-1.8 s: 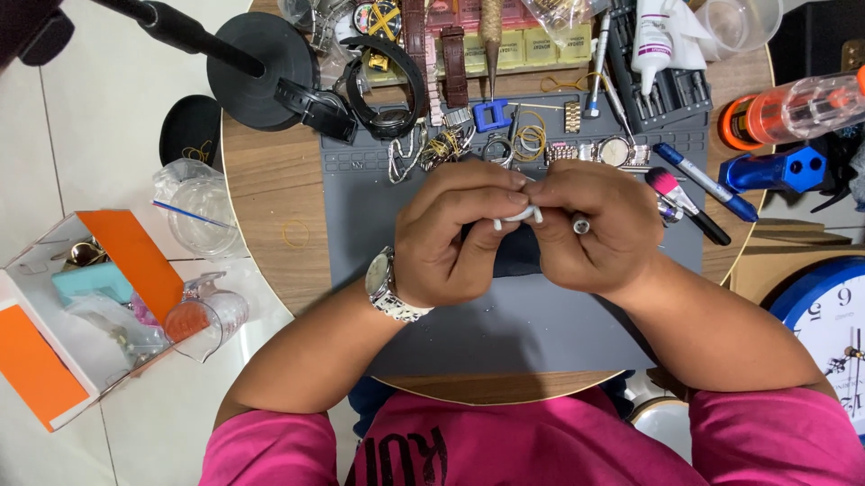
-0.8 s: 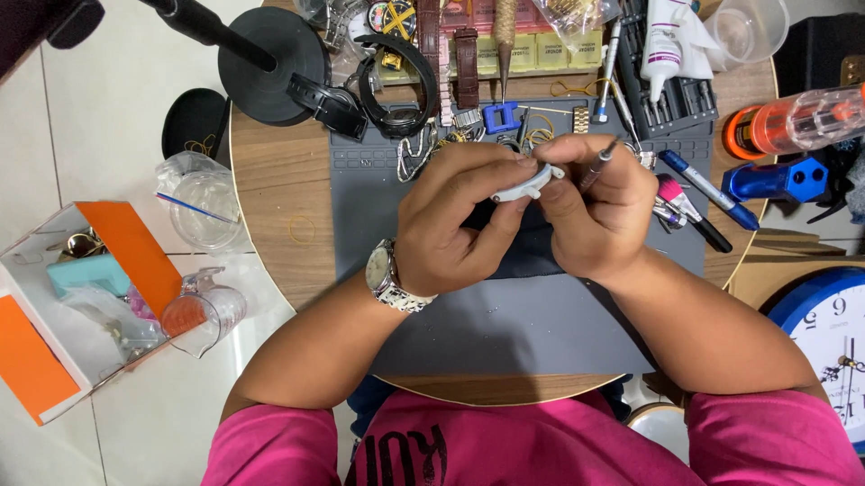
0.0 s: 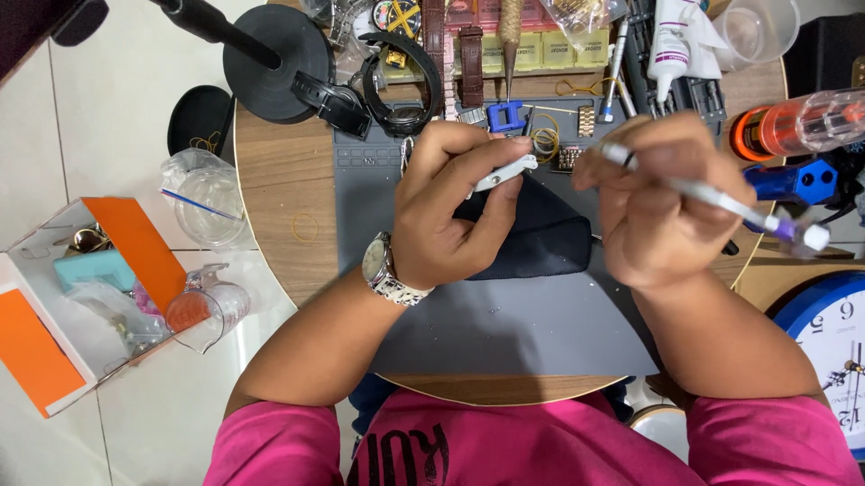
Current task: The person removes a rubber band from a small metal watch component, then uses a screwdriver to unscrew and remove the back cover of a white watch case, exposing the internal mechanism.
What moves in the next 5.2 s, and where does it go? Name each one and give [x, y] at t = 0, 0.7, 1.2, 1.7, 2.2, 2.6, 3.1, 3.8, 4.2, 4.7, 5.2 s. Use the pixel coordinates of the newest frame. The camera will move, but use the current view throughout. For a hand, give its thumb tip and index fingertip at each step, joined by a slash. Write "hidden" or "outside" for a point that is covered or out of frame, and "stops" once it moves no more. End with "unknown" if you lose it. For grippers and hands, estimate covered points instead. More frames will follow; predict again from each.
silver screwdriver with purple band: [696, 192] [637, 254] [636, 256] [623, 234] [615, 224] [620, 199] [626, 183] [622, 177] [618, 160] [614, 134] [613, 135]
left hand: [506, 173]/[519, 144] [502, 194]/[522, 149] [504, 197]/[524, 157] [516, 177]/[532, 160] [514, 180]/[514, 159] [526, 180]/[521, 168] [527, 186]/[523, 178] [521, 185]/[518, 176] [527, 182]/[512, 177] stops
right hand: [665, 191]/[634, 171] [602, 252]/[603, 225] [594, 250]/[604, 225] [575, 223]/[587, 199] [569, 214]/[576, 194] [565, 191]/[567, 177] [570, 186]/[572, 172] [579, 180]/[574, 167] [576, 162]/[571, 155] [571, 140]/[561, 143] [568, 146]/[561, 141]

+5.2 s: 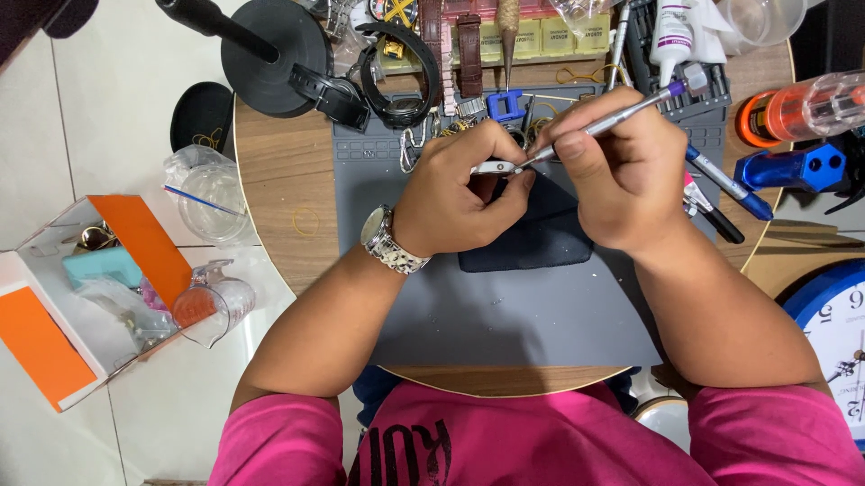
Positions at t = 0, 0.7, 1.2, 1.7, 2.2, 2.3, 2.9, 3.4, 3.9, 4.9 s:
white watch case: [495, 167] [493, 168] [491, 178] [481, 160] [485, 151] [486, 149] [489, 146] [491, 136] [497, 134] [514, 131]
silver screwdriver with purple band: [611, 121] [604, 130] [599, 140] [595, 156] [598, 139] [599, 137] [601, 137] [640, 114] [594, 127] [598, 117]
round metal back cover: hidden hidden hidden hidden [482, 164] [483, 163] [485, 160] hidden hidden [516, 145]
left hand: [527, 174]/[512, 170] [523, 176]/[503, 175] [521, 188]/[502, 187] [517, 173]/[497, 172] [523, 162]/[509, 158] [525, 158]/[518, 151] [526, 157]/[521, 147] [503, 130]/[517, 132] [508, 120]/[517, 128] [185, 90]/outside
right hand: [566, 134]/[558, 129] [555, 140]/[551, 140] [552, 157]/[545, 151] [551, 163]/[543, 151] [557, 148]/[551, 135] [557, 146]/[553, 132] [563, 142]/[553, 129] [611, 112]/[599, 95] [544, 138]/[568, 113] [542, 132]/[579, 111]

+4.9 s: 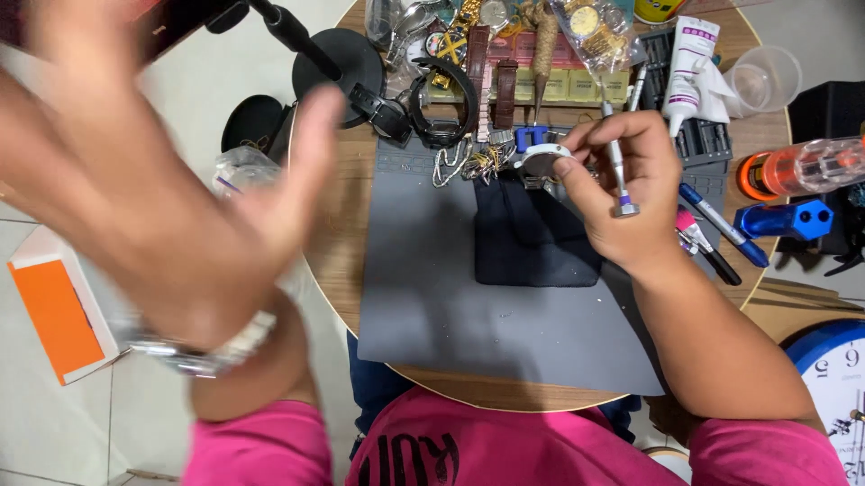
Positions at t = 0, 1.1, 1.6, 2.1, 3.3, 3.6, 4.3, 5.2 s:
white watch case: [542, 154] [579, 138] [564, 140] [559, 144] [534, 135] [530, 138] [497, 110] [532, 137]
silver screwdriver with purple band: [615, 149] [655, 150] [628, 149] [606, 159] [591, 186] [646, 166] [557, 229] [572, 197]
round metal back cover: [542, 166] hidden [566, 148] [561, 153] [557, 162] [588, 138] [514, 238] [514, 238]
left hand: [320, 79]/[126, 5] [573, 148]/[571, 63] [536, 143]/[572, 130] [539, 150]/[577, 124] [507, 115]/[562, 111] [494, 108]/[562, 114] [460, 98]/[518, 78] [505, 123]/[556, 105]
right hand: [565, 157]/[599, 142] [600, 148]/[640, 135] [575, 151]/[611, 144] [567, 162]/[590, 156] [590, 177]/[575, 183] [607, 154]/[647, 161] [531, 220]/[514, 208] [547, 189]/[549, 178]

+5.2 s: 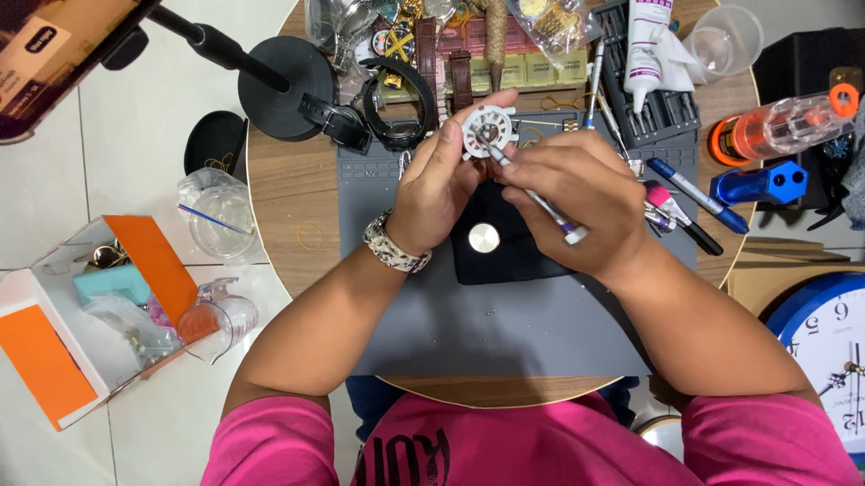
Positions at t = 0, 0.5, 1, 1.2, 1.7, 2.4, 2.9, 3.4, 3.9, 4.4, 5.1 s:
white watch case: [487, 132] [483, 127] [485, 131] [484, 131] [483, 129] [474, 124] [468, 122] [466, 120] [467, 119] [472, 119] [482, 126]
silver screwdriver with purple band: [532, 193] [544, 176] [542, 183] [541, 181] [536, 181] [536, 182] [534, 187] [534, 193] [530, 197] [522, 200] [519, 204]
left hand: [454, 122]/[509, 95] [451, 118]/[507, 91] [454, 122]/[508, 100] [453, 122]/[507, 96] [452, 118]/[506, 94] [441, 114]/[498, 90] [433, 110]/[494, 85] [430, 110]/[491, 84] [431, 110]/[488, 83] [437, 114]/[491, 84] [451, 121]/[503, 95]
right hand: [506, 187]/[506, 175] [526, 175]/[530, 157] [523, 179]/[523, 163] [523, 178]/[523, 163] [516, 178]/[518, 160] [516, 181]/[520, 164] [515, 182]/[516, 163] [512, 189]/[513, 173] [507, 193]/[508, 178] [497, 194]/[498, 179] [495, 198]/[495, 184]

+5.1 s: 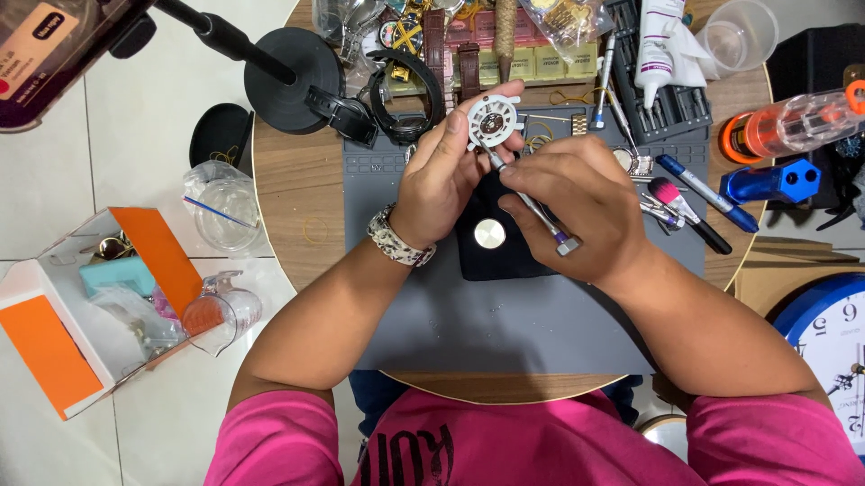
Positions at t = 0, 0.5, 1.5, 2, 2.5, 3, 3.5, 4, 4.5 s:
white watch case: [492, 120] [497, 126] [496, 126] [489, 121] [489, 120] [493, 121] [478, 113] [482, 100] [480, 93]
silver screwdriver with purple band: [528, 200] [535, 195] [551, 189] [543, 194] [545, 196] [542, 193] [623, 131] [565, 172] [561, 162]
left hand: [460, 115]/[513, 89] [466, 120]/[519, 92] [464, 117]/[521, 92] [455, 113]/[511, 88] [456, 110]/[511, 89] [459, 113]/[514, 90] [436, 96]/[503, 81] [448, 96]/[494, 88] [447, 87]/[480, 58]
right hand: [504, 194]/[504, 180] [513, 187]/[514, 172] [527, 183]/[533, 163] [518, 187]/[519, 171] [518, 187]/[522, 173] [516, 187]/[518, 170] [610, 131]/[610, 95] [594, 216]/[562, 147] [488, 252]/[491, 238]

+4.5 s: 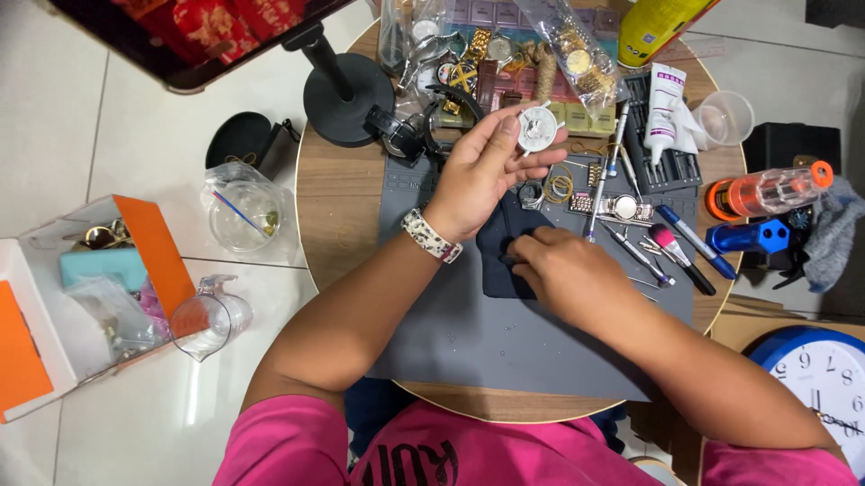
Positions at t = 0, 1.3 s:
white watch case: [535, 130] [572, 162]
left hand: [511, 121]/[535, 102] [557, 181]/[577, 146]
right hand: [518, 269]/[522, 257] [580, 169]/[589, 151]

